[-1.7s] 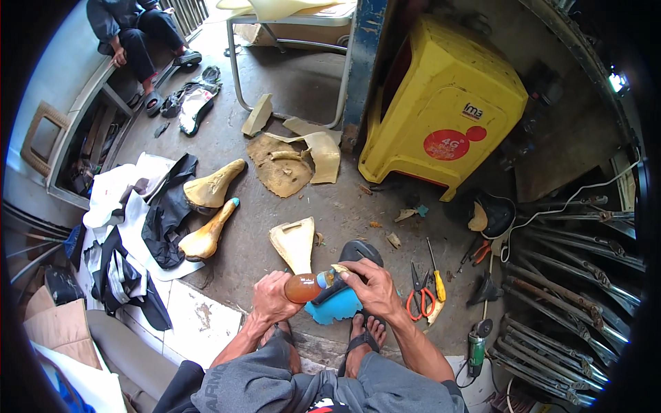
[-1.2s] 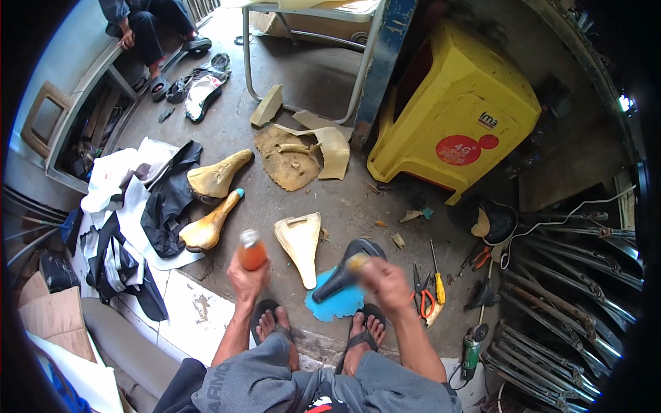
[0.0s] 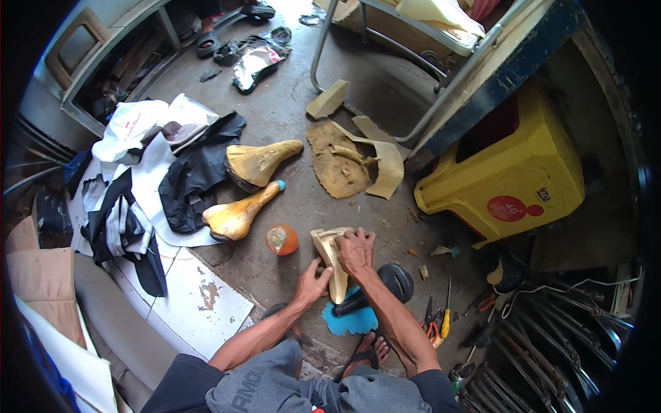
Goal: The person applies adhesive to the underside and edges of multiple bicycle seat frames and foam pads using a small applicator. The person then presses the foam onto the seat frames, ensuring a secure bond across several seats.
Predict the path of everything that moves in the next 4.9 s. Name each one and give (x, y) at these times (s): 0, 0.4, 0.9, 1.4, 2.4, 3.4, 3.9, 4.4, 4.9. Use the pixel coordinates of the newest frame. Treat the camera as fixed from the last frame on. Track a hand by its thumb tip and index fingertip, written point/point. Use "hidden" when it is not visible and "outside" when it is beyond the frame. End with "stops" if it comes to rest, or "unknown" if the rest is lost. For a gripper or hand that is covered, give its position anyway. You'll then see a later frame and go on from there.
plastic bottle of amber glue: (283, 240) (283, 240) (283, 240) (283, 240) (319, 255) (309, 219) (306, 220) (330, 201) (339, 202)
small foam glue applicator: hidden hidden hidden (358, 271) (354, 249) (362, 229) (365, 222) hidden hidden
left hand: (332, 268)/(323, 258) (328, 266)/(322, 262) (320, 262)/(320, 259) (323, 257)/(319, 251) (312, 257)/(308, 250) (324, 232)/(313, 219) (326, 229)/(318, 221) (345, 213)/(331, 202) (352, 215)/(336, 197)
right hand: (338, 245)/(339, 242) (337, 277)/(336, 275) (338, 302)/(335, 300) (362, 277)/(363, 269) (361, 254)/(360, 245) (354, 237)/(353, 234) (367, 227)/(367, 220) (355, 243)/(355, 238) (356, 284)/(356, 285)

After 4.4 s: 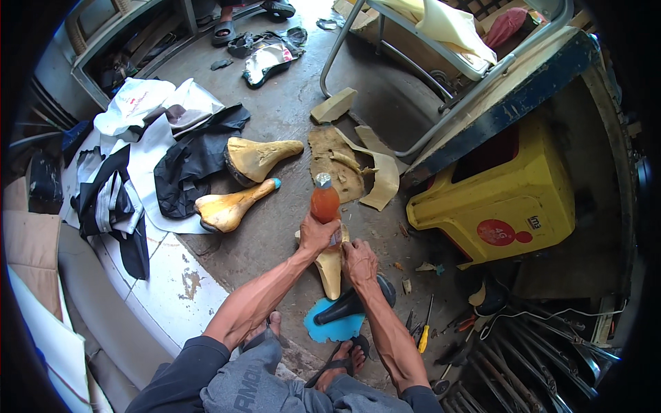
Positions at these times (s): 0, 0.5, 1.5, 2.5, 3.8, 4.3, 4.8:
plastic bottle of amber glue: (324, 206) (333, 209) (326, 211) (288, 210) (290, 223) (322, 225) (307, 218)
small foam glue applicator: hidden hidden (380, 226) (334, 254) hidden hidden hidden
cream foam saddle pad: (329, 261) (329, 261) (329, 261) (329, 261) (339, 244) (343, 249) (336, 255)
left hand: (337, 221)/(325, 208) (344, 224)/(331, 204) (337, 224)/(326, 211) (306, 217)/(301, 209) (307, 228)/(291, 216) (335, 233)/(321, 217) (324, 228)/(315, 218)
right hand: (343, 252)/(344, 247) (340, 292)/(340, 293) (384, 235)/(384, 227) (339, 258)/(338, 254) (325, 269)/(322, 259) (324, 275)/(322, 272) (329, 288)/(333, 291)

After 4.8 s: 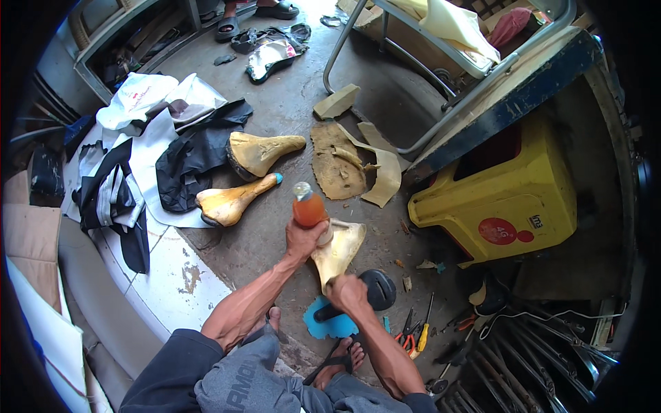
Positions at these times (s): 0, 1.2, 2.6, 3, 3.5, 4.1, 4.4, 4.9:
plastic bottle of amber glue: (309, 213) (282, 209) (341, 265) (352, 294) (347, 287) (318, 293) (319, 303) (319, 301)
small foam glue applicator: hidden hidden (414, 278) (385, 279) (367, 311) (368, 290) (376, 269) (341, 307)
cream foam saddle pad: (337, 251) (314, 256) stops
left hand: (325, 224)/(316, 213) (300, 215)/(292, 208) (352, 278)/(344, 255) (361, 309)/(358, 287) (355, 307)/(354, 281) (330, 312)/(324, 289) (329, 322)/(325, 296) (328, 320)/(323, 295)
right hand: (330, 284)/(333, 287) (297, 274)/(300, 273) (414, 282)/(412, 275) (391, 286)/(389, 280) (371, 317)/(373, 310) (364, 302)/(364, 301) (373, 282)/(373, 279) (341, 316)/(341, 309)

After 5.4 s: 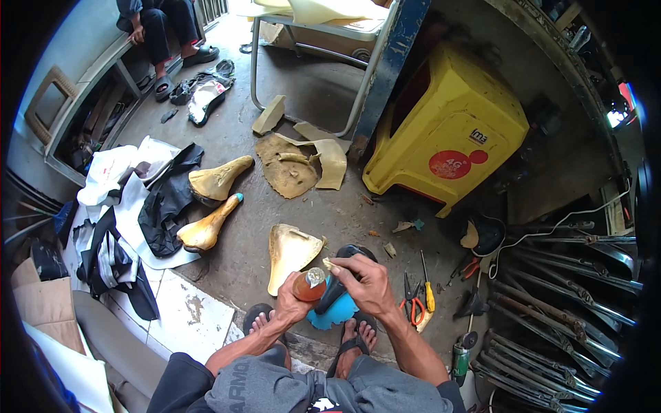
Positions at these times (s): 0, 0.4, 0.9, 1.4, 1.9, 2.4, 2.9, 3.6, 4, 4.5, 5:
plastic bottle of amber glue: (309, 286) (309, 283) (292, 277) (284, 277) (265, 270) (283, 273) (228, 241) stops
small foam glue applicator: (329, 264) (321, 293) (320, 312) (329, 272) (318, 266) (299, 257) (362, 252) (379, 246) (381, 247) (377, 240) (371, 246)
left hand: (321, 298)/(313, 279) (318, 299)/(309, 281) (304, 294)/(300, 281) (301, 293)/(295, 279) (289, 281)/(276, 268) (293, 276)/(281, 269) (245, 242)/(230, 236) (304, 290)/(297, 283) (319, 257)/(328, 258) (330, 274)/(347, 275) (340, 274)/(350, 272)
right hand: (340, 270)/(339, 261) (337, 289)/(334, 282) (327, 315)/(326, 312) (336, 278)/(336, 273) (323, 303)/(326, 304) (310, 266)/(309, 254) (369, 254)/(365, 250) (384, 245)/(379, 243) (388, 247)/(381, 243) (386, 239)/(375, 236) (381, 245)/(375, 247)

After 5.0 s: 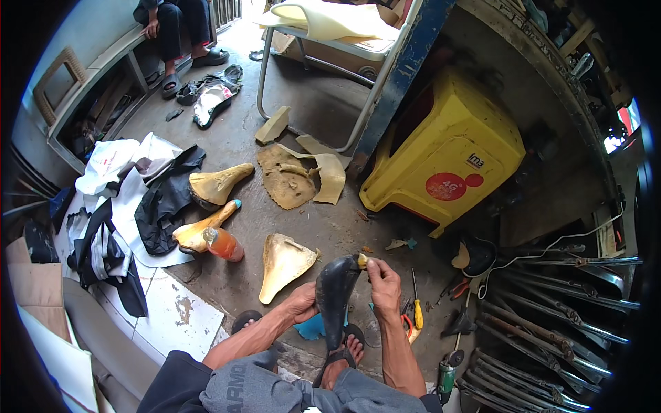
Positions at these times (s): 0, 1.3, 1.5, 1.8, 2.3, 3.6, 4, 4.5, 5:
small foam glue applicator: (362, 260) (338, 256) (320, 299) (346, 246) (340, 238) (388, 279) (381, 285) (366, 273) (350, 277)
cream foam saddle pad: (284, 263) (284, 263) (284, 263) (284, 263) (284, 263) (284, 263) (293, 256) (381, 247) (359, 252)
black plastic saddle shell: (336, 289) (334, 254) (319, 249) (340, 258) (353, 260) (367, 243) (405, 230) stops
left hand: (330, 286)/(340, 285) (297, 261)/(315, 253) (284, 258)/(302, 246) (284, 264)/(306, 239) (293, 262)/(315, 249) (329, 271)/(323, 267) (284, 278)/(282, 266) (339, 252)/(339, 246) (330, 264)/(318, 250)
right hand: (372, 260)/(366, 262) (343, 261)/(339, 255) (332, 299)/(326, 292) (350, 256)/(347, 248) (344, 250)/(341, 243) (391, 282)/(388, 279) (387, 287)/(387, 282) (371, 277)/(366, 273) (355, 277)/(352, 275)

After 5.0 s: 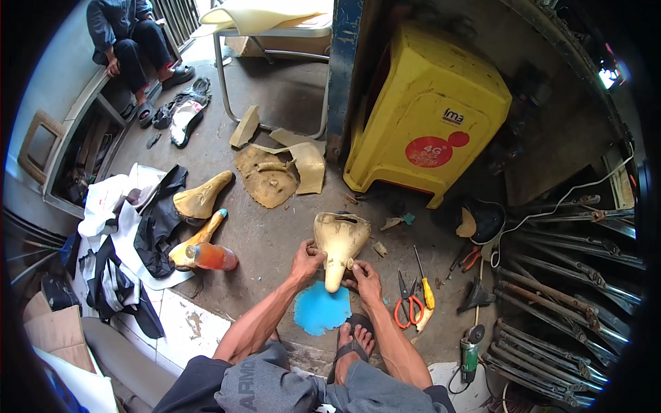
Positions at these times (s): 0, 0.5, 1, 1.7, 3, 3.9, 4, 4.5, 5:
small foam glue applicator: (351, 264) (352, 267) hidden hidden hidden (381, 281) (377, 282) (384, 293) (367, 292)
cream foam saddle pad: (340, 243) (337, 244) (346, 241) (358, 243) (377, 230) (352, 237) (350, 238) (357, 235) (338, 237)
black plastic saddle shell: (340, 224) (340, 224) (340, 224) (363, 213) (359, 201) (326, 232) (323, 233) (326, 241) (307, 250)
left hand: (328, 255)/(315, 241) (337, 271)/(311, 240) (333, 257)/(324, 235) (343, 230)/(346, 222) (352, 242)/(343, 233) (356, 258)/(357, 229) (359, 257)/(359, 231) (338, 239)/(334, 210) (323, 248)/(319, 218)
right hand: (356, 265)/(353, 262) (356, 268)/(354, 265) (339, 285)/(340, 280) (336, 290)/(336, 284) (346, 284)/(347, 278) (382, 282)/(385, 281) (381, 284)/(384, 282) (386, 293)/(388, 293) (372, 294)/(375, 293)

